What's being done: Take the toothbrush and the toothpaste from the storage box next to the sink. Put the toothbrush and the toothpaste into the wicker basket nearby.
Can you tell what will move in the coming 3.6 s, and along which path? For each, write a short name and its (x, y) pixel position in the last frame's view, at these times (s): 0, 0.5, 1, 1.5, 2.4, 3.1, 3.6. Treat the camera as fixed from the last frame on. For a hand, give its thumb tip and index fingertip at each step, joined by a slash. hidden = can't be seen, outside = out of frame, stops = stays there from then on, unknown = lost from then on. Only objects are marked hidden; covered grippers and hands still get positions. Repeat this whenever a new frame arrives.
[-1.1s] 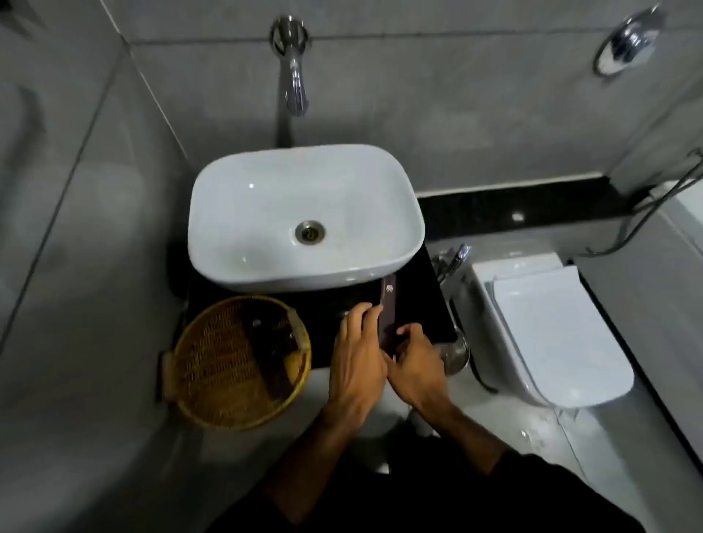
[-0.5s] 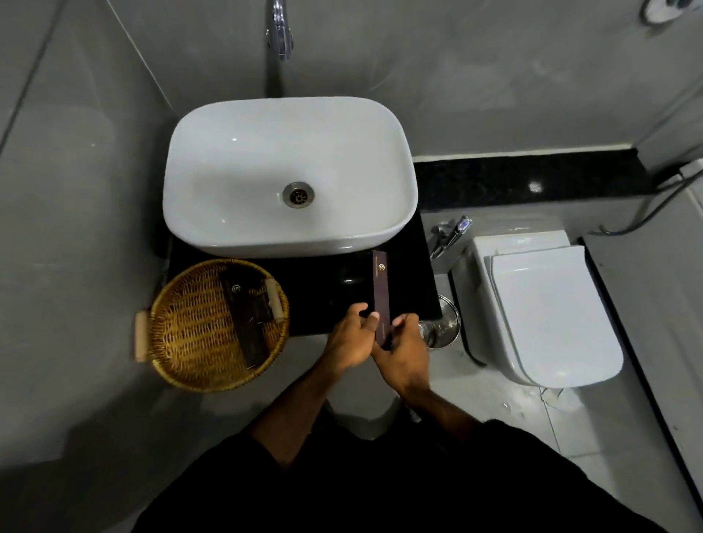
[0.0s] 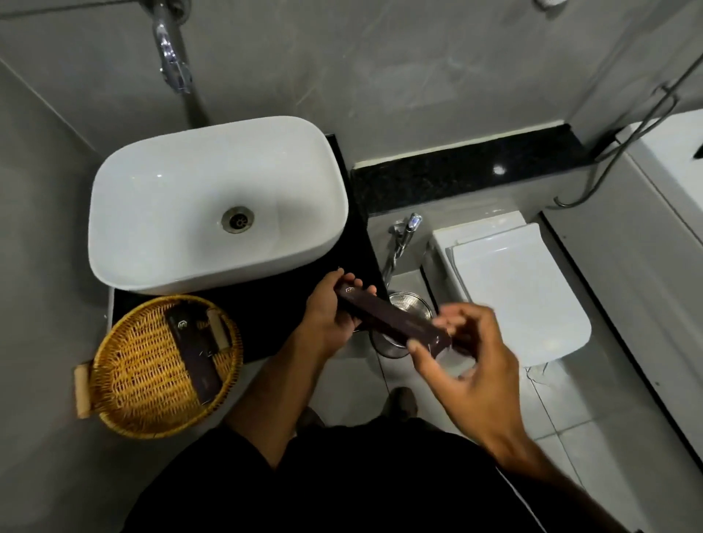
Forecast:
long dark brown cardboard box: (392, 319) (412, 242) (446, 240) (492, 291) (415, 310) hidden hidden
white toothbrush: hidden hidden (366, 279) (384, 320) (377, 388) (219, 349) (168, 377)
small blue and white toothpaste tube: hidden hidden hidden (368, 296) (329, 357) (174, 387) hidden
left hand: (347, 272)/(353, 281) (393, 284)/(399, 294) (379, 272)/(374, 276) (387, 269)/(381, 287) (307, 299)/(334, 321) (165, 370)/(165, 360) (138, 367)/(156, 370)
right hand: (412, 350)/(442, 315) (414, 223)/(455, 156) (509, 292)/(551, 285) (448, 330)/(459, 318) (343, 373)/(330, 385) (228, 356)/(213, 373) (167, 375)/(172, 370)

